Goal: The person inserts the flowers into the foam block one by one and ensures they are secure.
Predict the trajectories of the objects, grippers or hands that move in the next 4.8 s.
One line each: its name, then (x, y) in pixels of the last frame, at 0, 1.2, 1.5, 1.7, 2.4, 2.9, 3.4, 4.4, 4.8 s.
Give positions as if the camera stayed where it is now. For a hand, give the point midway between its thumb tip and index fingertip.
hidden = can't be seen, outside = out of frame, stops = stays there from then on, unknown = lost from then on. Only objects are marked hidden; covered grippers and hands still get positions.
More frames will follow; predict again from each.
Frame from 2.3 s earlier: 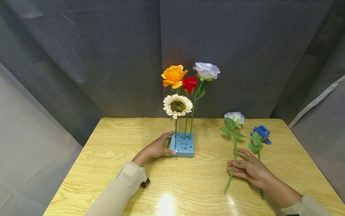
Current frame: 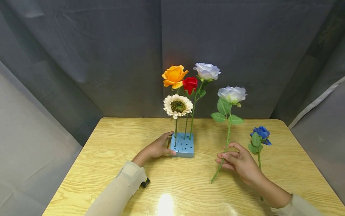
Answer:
white rose with leafy stem: (230, 125) (220, 111) (214, 108) (210, 105) (204, 103) (200, 103) (195, 103) (193, 108) (193, 108)
right hand: (227, 150) (214, 140) (209, 137) (206, 135) (197, 131) (194, 130) (191, 130) (187, 133) (187, 134)

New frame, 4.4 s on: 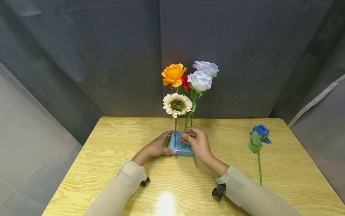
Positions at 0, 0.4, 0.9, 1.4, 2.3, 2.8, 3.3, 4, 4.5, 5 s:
right hand: (187, 132) (187, 133) (186, 134) (188, 134) (204, 137) (210, 139) (218, 142) (231, 144) (240, 147) (250, 148)

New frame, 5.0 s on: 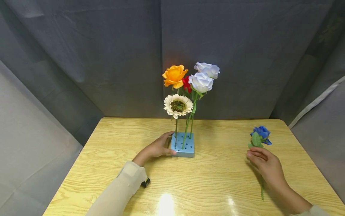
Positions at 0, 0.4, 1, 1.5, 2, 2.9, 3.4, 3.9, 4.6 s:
blue rose with leafy stem: (259, 147) (259, 147) (259, 147) (259, 147) (260, 155) (261, 154) (262, 153) (261, 152) (255, 147)
right hand: (250, 149) (258, 152) (267, 157) (266, 161) (263, 163) (266, 165) (265, 166) (263, 163) (256, 160)

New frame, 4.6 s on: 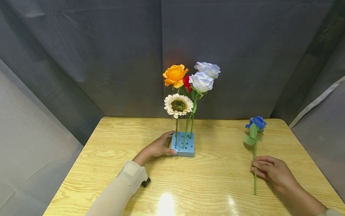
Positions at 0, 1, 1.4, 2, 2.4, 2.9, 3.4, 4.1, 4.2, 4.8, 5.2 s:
blue rose with leafy stem: (256, 146) (241, 140) (237, 137) (230, 132) (223, 129) (217, 126) (213, 121) (212, 117) (211, 116) (209, 113) (207, 113)
right hand: (256, 159) (242, 153) (237, 150) (230, 146) (224, 143) (217, 141) (212, 138) (208, 132) (207, 131) (205, 128) (204, 128)

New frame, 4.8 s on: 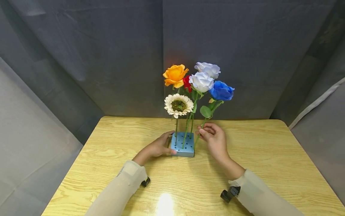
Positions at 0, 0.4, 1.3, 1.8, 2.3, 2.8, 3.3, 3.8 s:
blue rose with leafy stem: (209, 113) (207, 114) (202, 116) (201, 116) (198, 118) stops
right hand: (205, 128) (203, 128) (199, 130) (198, 131) (196, 134) stops

